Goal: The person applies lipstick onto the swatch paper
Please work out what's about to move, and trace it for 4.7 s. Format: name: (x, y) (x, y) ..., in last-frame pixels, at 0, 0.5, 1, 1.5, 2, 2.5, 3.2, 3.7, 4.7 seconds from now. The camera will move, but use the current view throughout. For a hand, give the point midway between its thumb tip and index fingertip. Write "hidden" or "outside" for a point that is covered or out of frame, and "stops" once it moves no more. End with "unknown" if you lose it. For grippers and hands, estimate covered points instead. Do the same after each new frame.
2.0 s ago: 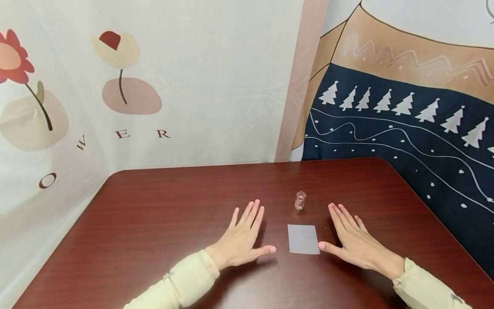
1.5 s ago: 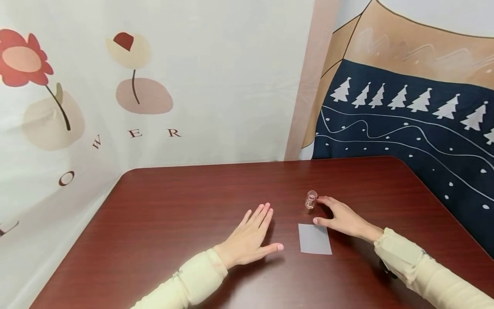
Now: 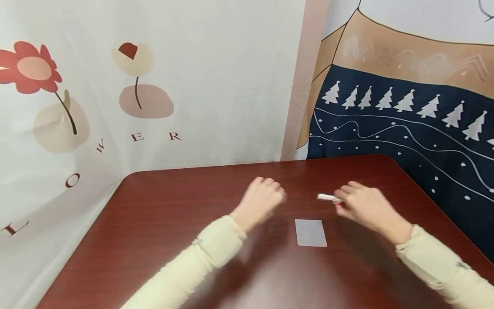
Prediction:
silver lipstick tube: (330, 198) (332, 190) (328, 195) (321, 190) (305, 191) (302, 195) (303, 205) (304, 207) (323, 198)
clear plastic lipstick cap: (294, 193) (281, 191) (283, 206) stops
left hand: (271, 198) (276, 195) (279, 208) (269, 200) (298, 188) (297, 190) (301, 200) (301, 201) (293, 230)
right hand: (332, 203) (329, 196) (325, 202) (317, 197) (306, 196) (304, 201) (306, 210) (306, 212) (317, 198)

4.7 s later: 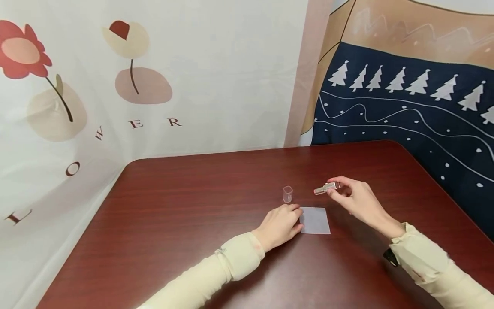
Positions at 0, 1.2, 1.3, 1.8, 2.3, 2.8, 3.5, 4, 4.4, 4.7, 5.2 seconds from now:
silver lipstick tube: (327, 188) (313, 193) (312, 193) (311, 193) (311, 194) (312, 197) (312, 199) (312, 203) stops
right hand: (321, 188) (305, 197) (304, 196) (303, 196) (304, 197) (304, 200) (305, 203) (304, 207) stops

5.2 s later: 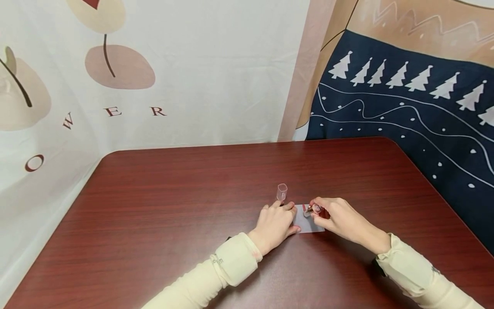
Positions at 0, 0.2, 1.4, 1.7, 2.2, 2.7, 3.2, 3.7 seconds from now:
silver lipstick tube: (313, 209) (313, 211) (317, 217) (318, 218) (318, 219) (320, 222) stops
right hand: (305, 213) (306, 214) (308, 219) (309, 220) (309, 222) (311, 224) (312, 226) (312, 228)

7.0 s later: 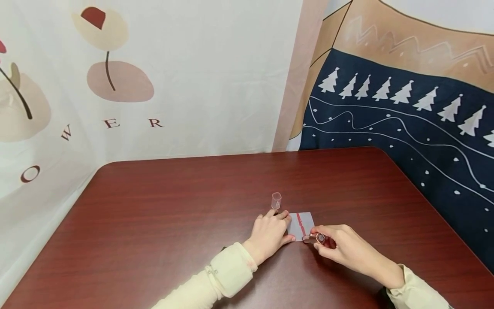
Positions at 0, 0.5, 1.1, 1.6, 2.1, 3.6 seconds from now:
silver lipstick tube: (316, 238) (329, 227) (322, 211) (309, 208) (307, 212) (302, 192)
left hand: (287, 230) (287, 230) (301, 226) (301, 207) (293, 208) (268, 198)
right hand: (308, 240) (326, 228) (325, 214) (312, 213) (309, 217) (302, 196)

